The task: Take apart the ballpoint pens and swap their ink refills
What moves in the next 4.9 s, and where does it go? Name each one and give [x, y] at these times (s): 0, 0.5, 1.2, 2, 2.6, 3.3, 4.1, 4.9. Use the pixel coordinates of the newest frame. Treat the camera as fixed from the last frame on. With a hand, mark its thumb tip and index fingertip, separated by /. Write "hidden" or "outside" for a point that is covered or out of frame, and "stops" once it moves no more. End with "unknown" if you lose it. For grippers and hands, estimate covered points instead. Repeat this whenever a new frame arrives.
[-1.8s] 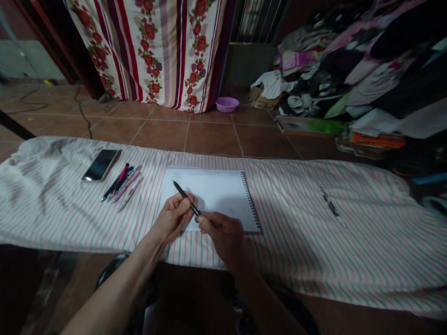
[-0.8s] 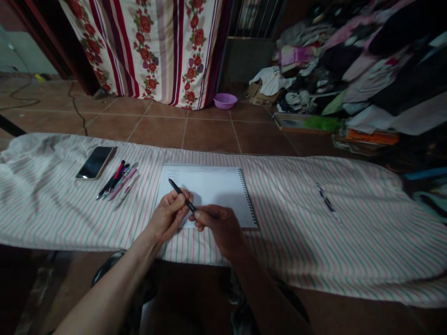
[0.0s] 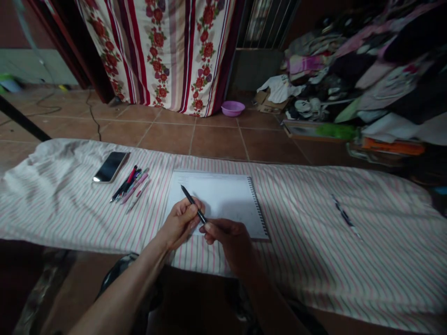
left hand: [199, 205]/[198, 210] [201, 207]/[199, 211] [200, 202]/[197, 204] [201, 202]/[199, 204] [198, 200]/[197, 202] [199, 201]/[198, 202] [198, 205]/[198, 208] [190, 204]/[185, 193]
right hand: [206, 224]/[201, 227] [206, 226]/[202, 228] [204, 217]/[199, 217] [206, 217]/[202, 215] [205, 216]/[201, 214] [206, 214]/[205, 204] [201, 224]/[192, 213] [206, 216]/[200, 209]

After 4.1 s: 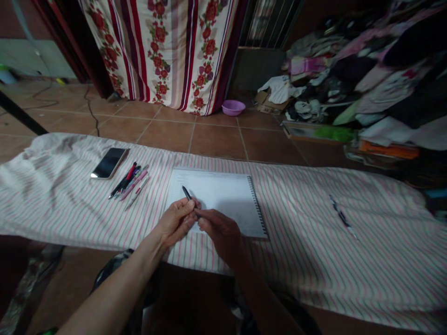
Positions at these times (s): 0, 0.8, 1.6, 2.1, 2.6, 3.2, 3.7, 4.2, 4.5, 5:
black pen barrel: [190, 199] [196, 197] [206, 216] [208, 212] [207, 211] [207, 210] [209, 211] stops
left hand: [199, 202]/[198, 205] [190, 202]/[185, 191] [199, 222]/[211, 209] [201, 222]/[213, 218] [199, 219]/[208, 212] [211, 215]/[209, 210] [212, 215]/[211, 210] stops
right hand: [202, 221]/[193, 211] [207, 214]/[201, 207] [210, 217]/[212, 217] [212, 218]/[210, 214] [212, 211]/[209, 213] [220, 215]/[220, 208] [232, 210]/[229, 203] stops

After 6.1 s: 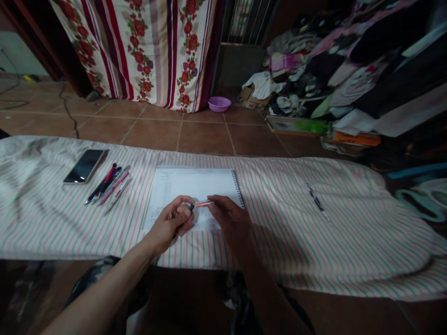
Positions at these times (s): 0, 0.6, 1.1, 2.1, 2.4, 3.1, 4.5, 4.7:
black pen barrel: [191, 207] [191, 208] [191, 214] [155, 215] [154, 215] [154, 218] [196, 193] [178, 200]
rose-gold pen top: [204, 204] [204, 203] [203, 208] [195, 224] [195, 229] hidden hidden hidden
left hand: [195, 209]/[195, 205] [194, 209]/[195, 207] [194, 214]/[196, 212] [188, 223]/[192, 226] [187, 226]/[194, 224] [190, 236]/[198, 232] [186, 211]/[190, 207] [190, 201]/[193, 203]
right hand: [211, 205]/[208, 199] [212, 204]/[209, 198] [210, 207]/[204, 203] [201, 225]/[196, 223] [199, 226]/[196, 225] [198, 229]/[199, 247] [206, 207]/[204, 218] [195, 210]/[195, 224]

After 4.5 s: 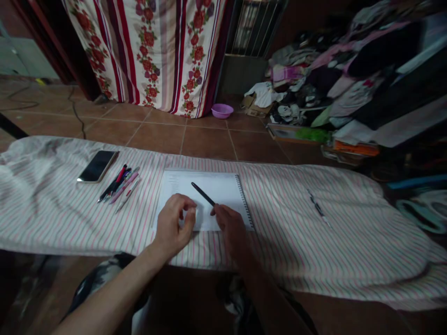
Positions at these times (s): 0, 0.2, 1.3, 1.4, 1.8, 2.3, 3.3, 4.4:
black pen barrel: [204, 195] [187, 200] [188, 204] [185, 201] [183, 197] [185, 200] [184, 200] [192, 201]
left hand: [196, 210]/[199, 207] [200, 201]/[201, 204] [195, 201]/[198, 207] [190, 199]/[193, 204] [190, 193]/[193, 200] [188, 197]/[191, 200] [188, 198]/[191, 202] [192, 197]/[198, 201]
right hand: [213, 208]/[211, 219] [203, 210]/[203, 224] [212, 203]/[203, 205] [209, 205]/[205, 204] [212, 208]/[208, 213] unknown

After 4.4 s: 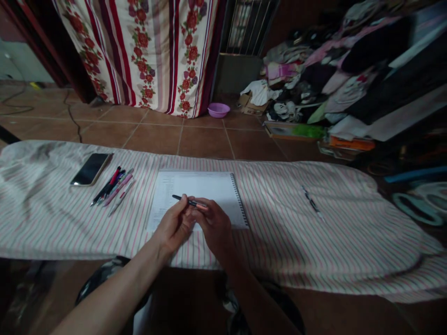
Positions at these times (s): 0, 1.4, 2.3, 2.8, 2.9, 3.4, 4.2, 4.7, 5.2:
black pen barrel: [185, 200] [192, 206] [203, 198] [198, 202] [192, 208] [187, 212] [183, 211] [187, 211] [191, 211]
rose-gold pen top: [202, 206] [200, 215] [225, 188] [218, 189] [211, 190] [204, 200] [203, 198] [206, 198] [205, 194]
left hand: [185, 196]/[191, 200] [193, 199]/[196, 204] [193, 211]/[195, 216] [183, 201]/[192, 208] [184, 203]/[193, 207] [189, 217]/[191, 213] [189, 214]/[189, 214] [188, 214]/[188, 216] [193, 216]/[189, 221]
right hand: [195, 210]/[193, 202] [198, 210]/[189, 197] [222, 190]/[218, 188] [215, 190]/[212, 191] [209, 192]/[205, 193] [211, 195]/[194, 199] [208, 192]/[192, 195] [209, 196]/[197, 198] [208, 192]/[195, 195]

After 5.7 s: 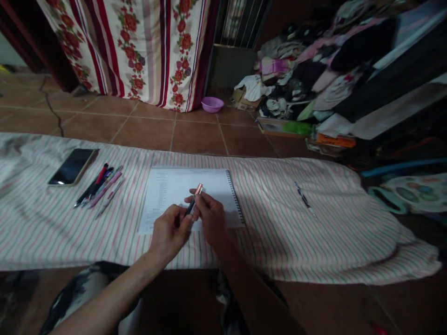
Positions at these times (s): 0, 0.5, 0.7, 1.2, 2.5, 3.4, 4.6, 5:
black pen barrel: [189, 208] [187, 213] [189, 213] [184, 213] [184, 216] [187, 222] [186, 220] [188, 216]
left hand: [190, 215]/[188, 219] [190, 210]/[191, 218] [186, 207]/[191, 217] [187, 212]/[188, 217] [189, 216]/[190, 223] stops

